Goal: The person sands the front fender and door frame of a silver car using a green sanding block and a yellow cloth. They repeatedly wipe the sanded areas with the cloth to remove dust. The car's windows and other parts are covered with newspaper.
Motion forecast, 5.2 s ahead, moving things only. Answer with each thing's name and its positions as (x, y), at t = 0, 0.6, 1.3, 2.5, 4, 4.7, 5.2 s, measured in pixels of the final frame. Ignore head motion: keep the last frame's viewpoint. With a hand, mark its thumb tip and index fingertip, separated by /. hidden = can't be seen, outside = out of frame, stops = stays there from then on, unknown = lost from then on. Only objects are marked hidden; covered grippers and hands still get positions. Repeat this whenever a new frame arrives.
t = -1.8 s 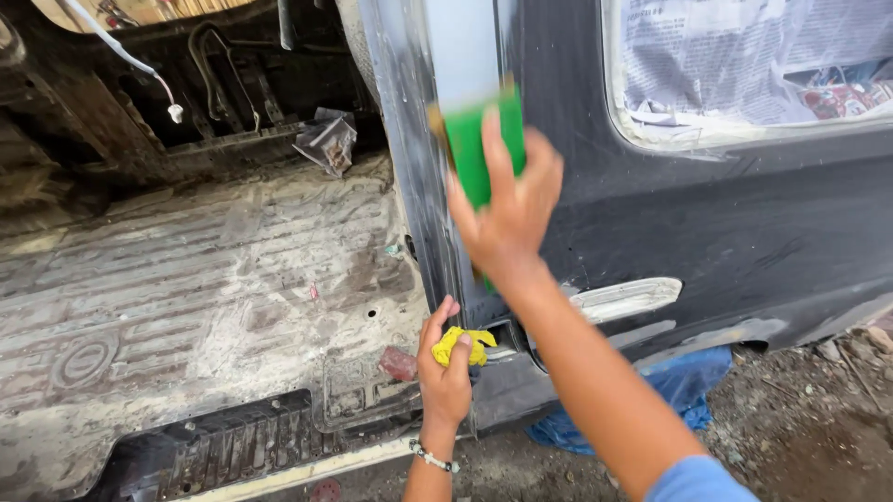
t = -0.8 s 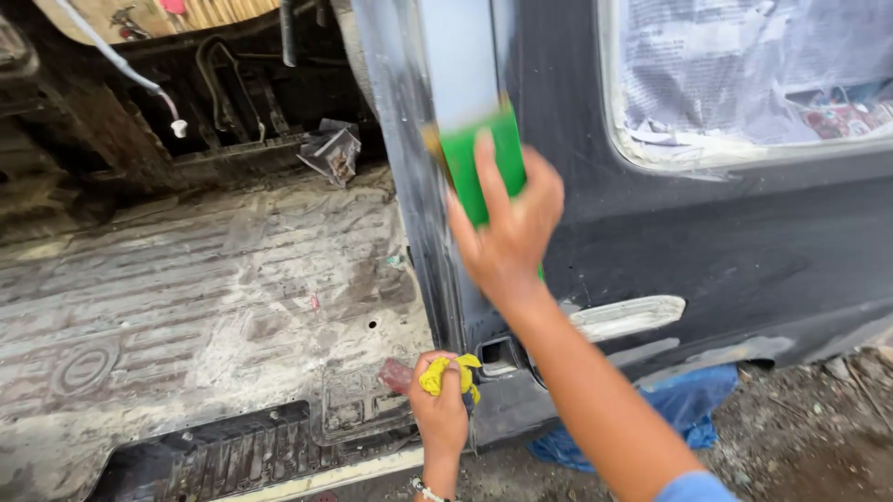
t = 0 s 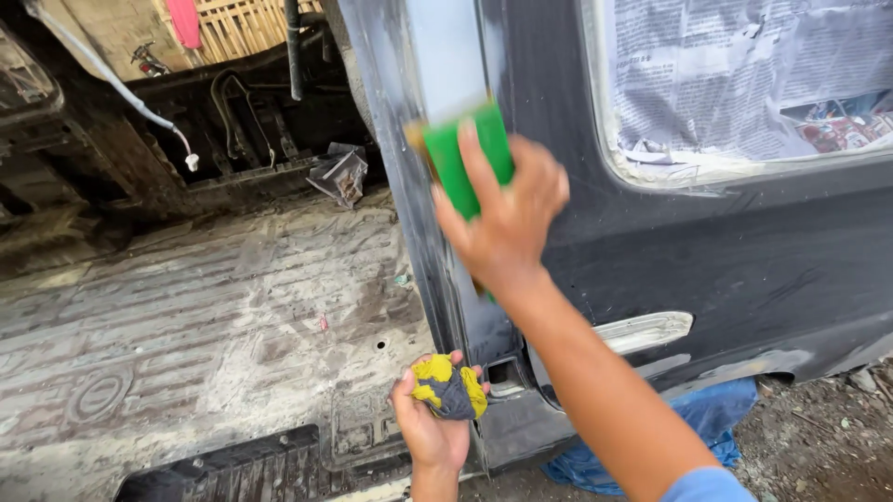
green sanding block: (477, 195) (425, 83) (448, 338) (557, 434) outside (866, 450) outside
yellow and gray cloth: (446, 388) (392, 279) (393, 126) (394, 315) outside outside outside
left hand: (405, 373)/(434, 358) (397, 261)/(405, 270) (441, 129)/(434, 129) (421, 295)/(385, 277) outside outside outside
right hand: (437, 188)/(465, 127) (373, 71)/outside (419, 333)/(433, 300) (524, 439)/(527, 397) outside (882, 414)/(859, 408) outside

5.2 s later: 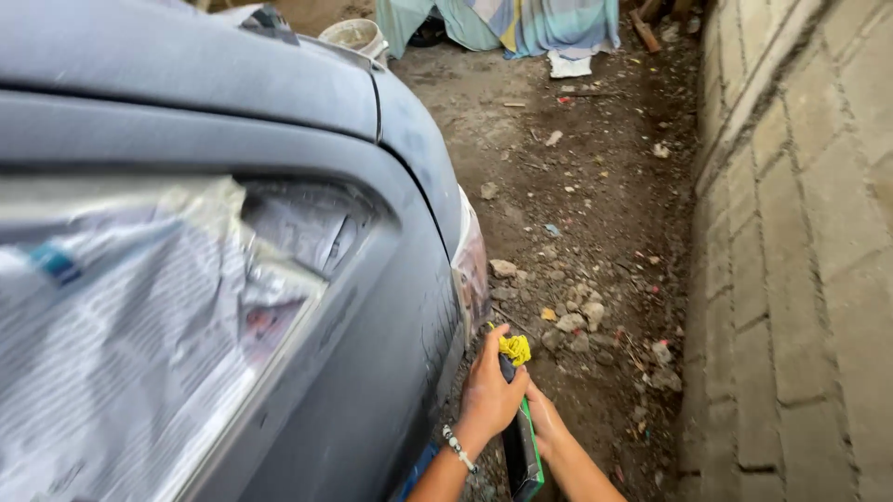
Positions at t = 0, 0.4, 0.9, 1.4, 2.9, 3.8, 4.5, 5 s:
green sanding block: (520, 435) (523, 338) (528, 301) (472, 202) (438, 184) (466, 217) (454, 263) (457, 276)
yellow and gray cloth: (513, 353) (473, 168) (468, 243) (444, 224) (439, 235) (441, 225) (444, 236) (447, 233)
left hand: (523, 369)/(507, 327) (467, 183)/(476, 148) (499, 251)/(490, 228) (436, 234)/(422, 195) (455, 241)/(418, 215) (444, 219)/(416, 215) (438, 245)/(427, 224) (439, 254)/(431, 218)
right hand: (519, 375)/(500, 379) (509, 297)/(503, 291) (517, 263)/(509, 258) (449, 190)/(471, 148) (406, 199)/(431, 139) (454, 189)/(474, 164) (448, 224)/(471, 199) (451, 245)/(473, 225)

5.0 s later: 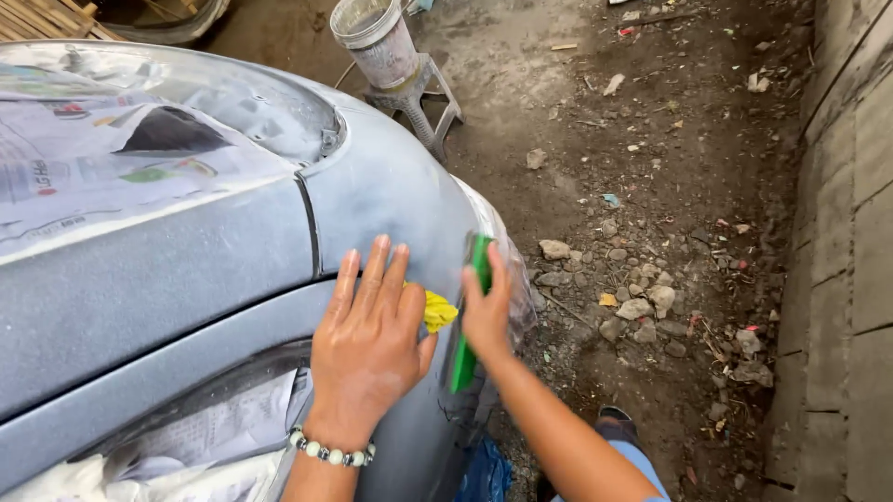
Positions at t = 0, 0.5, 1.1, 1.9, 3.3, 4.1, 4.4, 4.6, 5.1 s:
green sanding block: (470, 312) (459, 394) (470, 377) (481, 283) (486, 330) (490, 242) (481, 245) (483, 268) (471, 198)
yellow and gray cloth: (433, 311) (436, 312) (448, 300) (460, 266) (468, 269) (473, 267) (471, 268) (478, 266) (481, 294)
left hand: (425, 334)/(410, 299) (431, 326)/(413, 299) (439, 312)/(425, 295) (461, 296)/(441, 262) (462, 278)/(449, 239) (468, 280)/(450, 249) (467, 281)/(447, 250) (468, 272)/(449, 242) (483, 302)/(454, 271)
right hand: (461, 278)/(487, 250) (452, 346)/(476, 309) (464, 331)/(482, 299) (469, 266)/(486, 239) (478, 292)/(491, 259) (466, 219)/(476, 189) (458, 224)/(463, 187) (458, 225)/(465, 186) (439, 177)/(441, 136)

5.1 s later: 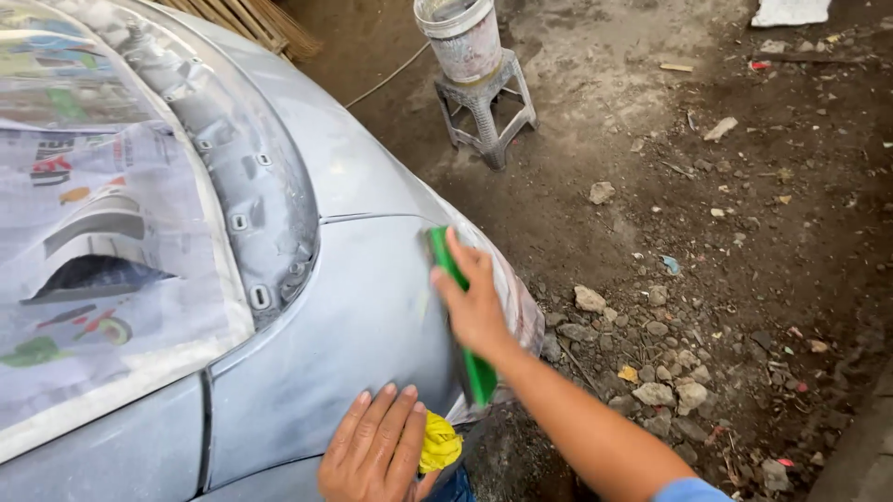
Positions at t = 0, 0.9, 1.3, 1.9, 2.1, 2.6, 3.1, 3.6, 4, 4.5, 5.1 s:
green sanding block: (460, 318) (397, 412) (401, 395) (381, 361) (420, 267) (446, 308) (455, 298) (480, 304) (507, 284) (498, 292) (498, 300)
yellow and gray cloth: (435, 442) (331, 425) (279, 399) (322, 402) (363, 379) (381, 376) (399, 346) (424, 327) (441, 294) (458, 285) (464, 286)
left hand: (435, 451)/(415, 406) (352, 436)/(346, 429) (311, 416)/(292, 393) (340, 367)/(319, 376) (344, 358)/(327, 369) (379, 339)/(358, 315) (392, 294)/(368, 270) (415, 279)/(385, 230) (451, 261)/(427, 229) (457, 254)/(438, 231) (463, 263)/(447, 227)
right hand: (430, 289)/(448, 238) (382, 372)/(387, 304) (381, 362)/(392, 294) (344, 316)/(324, 238) (361, 271)/(344, 201) (402, 307)/(387, 241) (416, 257)/(414, 204) (444, 274)/(442, 226) (470, 252)/(471, 225) (466, 254)/(464, 221) (463, 261)/(459, 225)

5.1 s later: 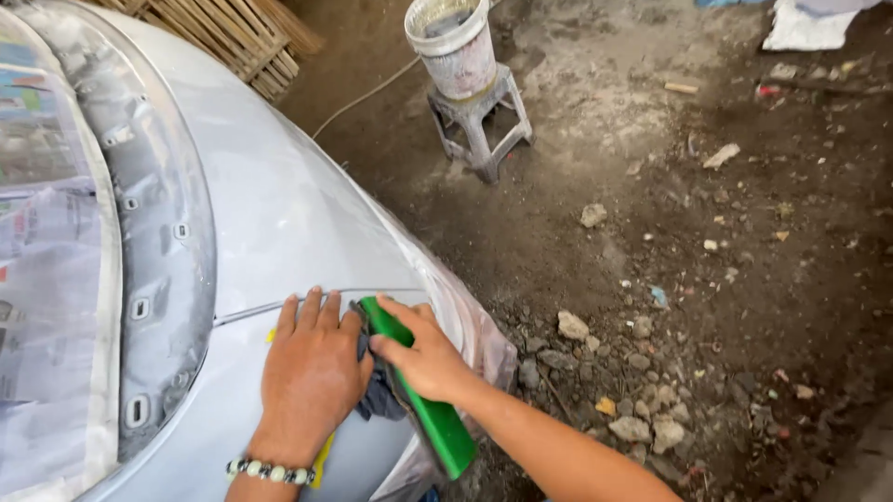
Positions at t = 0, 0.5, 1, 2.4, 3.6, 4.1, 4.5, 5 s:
green sanding block: (419, 385) (449, 357) (450, 367) (446, 396) (412, 420) outside outside outside
yellow and gray cloth: (363, 386) (366, 393) (371, 397) (319, 391) (244, 440) (218, 477) stops
left hand: (366, 359)/(352, 317) (377, 357)/(358, 322) (370, 366)/(361, 327) (359, 420)/(355, 391) (289, 485)/(293, 448) outside/(261, 472) outside/(262, 479) outside/(263, 478)
right hand: (382, 342)/(388, 296) (422, 321)/(432, 292) (419, 328)/(431, 298) (426, 346)/(445, 307) (402, 380)/(427, 348) (356, 466)/(395, 418) (348, 495)/(390, 451) outside

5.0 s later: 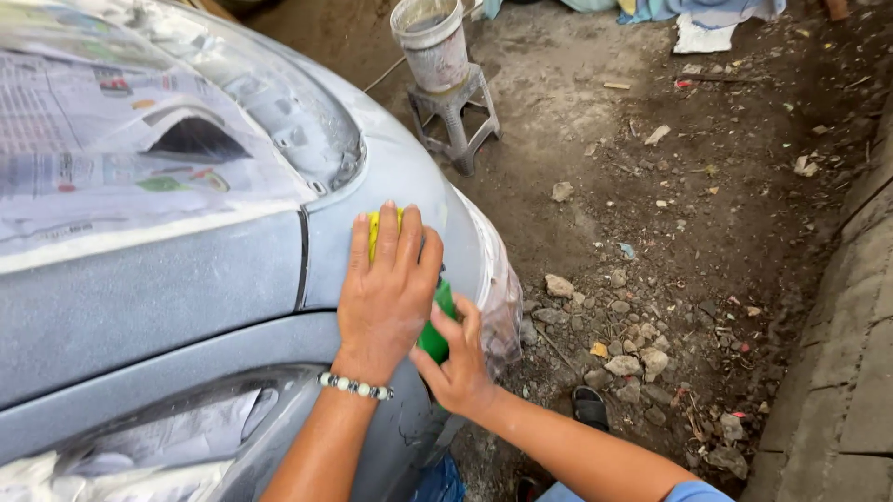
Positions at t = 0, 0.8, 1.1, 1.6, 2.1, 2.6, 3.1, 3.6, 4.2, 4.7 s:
green sanding block: (435, 335) (445, 410) (443, 411) (449, 369) (447, 404) (441, 423) (462, 367) (489, 362) (507, 339) (491, 336)
left hand: (423, 262)/(417, 231) (425, 260)/(420, 227) (426, 259)/(419, 228) (429, 256)/(422, 225) (428, 255)/(420, 225) stops
right hand: (417, 352)/(438, 307) (445, 354)/(472, 323) (446, 359)/(472, 328) (454, 341)/(479, 315) (450, 357)/(471, 329) (447, 365)/(470, 336) (462, 335)/(484, 309) (483, 303)/(494, 277) (504, 284)/(496, 286) (490, 304)/(492, 284)

